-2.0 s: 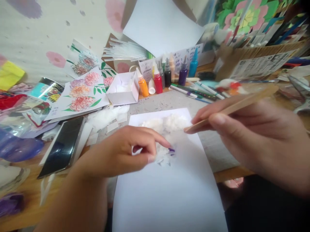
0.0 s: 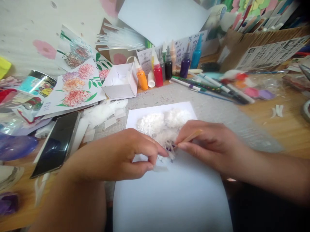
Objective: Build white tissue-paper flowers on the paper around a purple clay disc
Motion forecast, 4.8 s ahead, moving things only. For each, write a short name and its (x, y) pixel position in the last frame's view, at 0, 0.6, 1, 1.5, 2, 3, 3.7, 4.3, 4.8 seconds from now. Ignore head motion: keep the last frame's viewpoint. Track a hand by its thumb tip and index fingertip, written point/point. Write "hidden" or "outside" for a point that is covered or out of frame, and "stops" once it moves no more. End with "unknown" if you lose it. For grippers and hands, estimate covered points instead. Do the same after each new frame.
wooden sculpting stick: (187, 139) (189, 132) (193, 132) (194, 134) (180, 141) (243, 111) (199, 139) (200, 146) (206, 139)
white tissue square: (164, 161) (165, 162) (171, 150) (170, 151) (166, 150) hidden hidden hidden hidden
white tissue square: hidden hidden hidden hidden hidden (109, 126) (165, 131) (168, 134) (174, 148)
left hand: (142, 163)/(149, 172) (152, 161)/(154, 168) (161, 148)/(156, 154) (159, 146)/(158, 154) (161, 144)/(155, 150) (107, 133)/(109, 125) (163, 125)/(159, 128) (164, 131)/(162, 135) (170, 145)/(169, 151)
right hand: (180, 144)/(184, 153) (182, 138)/(185, 146) (183, 141)/(190, 151) (181, 143)/(187, 155) (173, 145)/(175, 153) (226, 115)/(229, 129) (195, 144)/(191, 147) (189, 151)/(184, 155) (195, 145)/(193, 150)

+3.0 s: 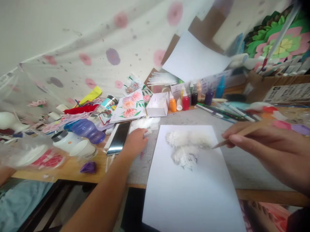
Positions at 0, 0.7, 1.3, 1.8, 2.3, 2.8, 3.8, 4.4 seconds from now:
wooden sculpting stick: (237, 135) (214, 152) (215, 158) (219, 152) (212, 147) (205, 156) (208, 142) (206, 142)
white tissue square: (148, 133) (189, 141) (191, 145) (194, 158) (195, 158) (189, 156) stops
left hand: (146, 137)/(148, 133) (188, 137)/(185, 139) (188, 142)/(186, 145) (191, 155)/(190, 159) (189, 154)/(187, 158) (186, 152)/(187, 156) (184, 161)/(191, 162) (184, 156)/(188, 159)
right hand: (229, 137)/(228, 144) (210, 154)/(207, 157) (206, 160)/(201, 162) (210, 155)/(208, 158) (203, 149)/(201, 153) (197, 157)/(195, 162) (203, 144)/(205, 149) (200, 145)/(201, 150)

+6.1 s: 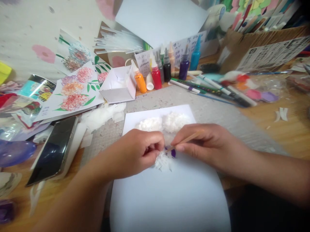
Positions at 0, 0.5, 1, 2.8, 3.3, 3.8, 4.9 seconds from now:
wooden sculpting stick: (184, 140) (186, 137) (190, 147) (257, 133) (272, 130) (261, 133) (199, 148)
white tissue square: hidden hidden hidden hidden hidden (120, 134) (168, 151)
clump of white tissue pieces: (102, 115) (102, 115) (102, 115) (115, 116) (114, 123) (105, 118) (105, 118)
left hand: (153, 152)/(157, 156) (155, 155)/(160, 157) (154, 158)/(167, 156) (108, 118)/(107, 113) (109, 134)/(116, 122) (122, 137)/(123, 133) (163, 148)/(160, 151)
right hand: (175, 148)/(175, 152) (177, 144)/(180, 151) (180, 153)/(180, 160) unknown

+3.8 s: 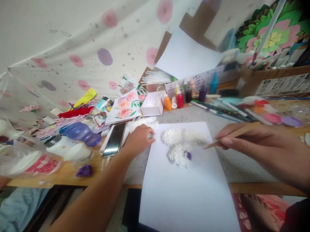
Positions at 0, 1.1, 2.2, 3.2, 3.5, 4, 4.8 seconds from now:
wooden sculpting stick: (231, 136) (208, 150) (200, 151) (211, 141) (210, 140) (204, 147) (201, 145)
white tissue square: (152, 137) (186, 151) (184, 155) hidden hidden hidden hidden
white tissue square: hidden hidden hidden (155, 122) (160, 124) (187, 144) (185, 153)
left hand: (153, 138)/(153, 136) (182, 148)/(180, 150) (182, 153)/(181, 155) (150, 125)/(151, 127) (156, 123)/(154, 123) (179, 140)/(183, 143) (179, 149)/(183, 154)
right hand: (221, 140)/(220, 147) (198, 153)/(194, 155) (191, 154)/(188, 157) (203, 143)/(205, 150) (202, 141)/(207, 150) (199, 149)/(196, 151) (197, 146)/(196, 149)

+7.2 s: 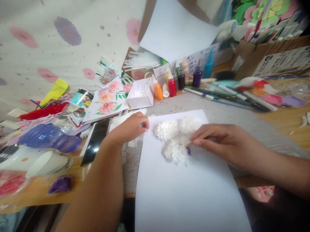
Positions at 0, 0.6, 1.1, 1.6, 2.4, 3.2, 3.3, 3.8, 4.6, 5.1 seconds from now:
wooden sculpting stick: (200, 138) (200, 138) (205, 136) (209, 156) (207, 140) (193, 134) (203, 127) (216, 137) stops
white tissue square: hidden hidden (168, 125) (191, 144) (186, 150) hidden hidden hidden hidden hidden
left hand: (145, 129)/(147, 130) (149, 125)/(151, 121) (161, 122)/(160, 121) (188, 138)/(187, 139) (182, 144)/(183, 147) (169, 129)/(168, 130) (155, 121)/(152, 121) (149, 145)/(151, 142) (149, 143)/(149, 147) (147, 143)/(155, 143)
right hand: (192, 141)/(192, 146) (194, 142)/(194, 147) (200, 139)/(200, 144) (199, 157)/(194, 162) (199, 143)/(197, 149) (187, 137)/(189, 145) (194, 132)/(199, 140) (205, 140)/(213, 151) stops

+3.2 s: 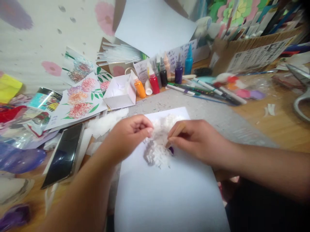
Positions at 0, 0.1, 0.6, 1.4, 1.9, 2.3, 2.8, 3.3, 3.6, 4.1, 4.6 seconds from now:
wooden sculpting stick: (175, 134) (184, 126) (197, 136) (200, 136) (199, 137) (198, 136) (187, 142) (185, 136) (197, 129) (206, 121) (192, 132)
white tissue square: hidden hidden hidden hidden hidden hidden (142, 150) (172, 151) (170, 151) (171, 147) (170, 147)
left hand: (151, 130)/(150, 131) (136, 123)/(133, 123) (131, 149)/(133, 146) (132, 148)/(131, 152) (129, 148)/(139, 146) (124, 146)/(128, 145) (137, 146)/(136, 148) (166, 152)/(168, 152) (164, 149)/(165, 148) (161, 147)/(163, 146) (163, 145)/(165, 144)
right hand: (170, 138)/(173, 146) (176, 132)/(181, 141) (187, 140)/(195, 150) (189, 143)/(198, 153) (188, 142)/(196, 152) (187, 141)/(194, 152) (179, 149)/(179, 155) (180, 142)/(181, 147) (189, 135)/(191, 143) (193, 127)/(198, 137) (185, 138)/(186, 146)

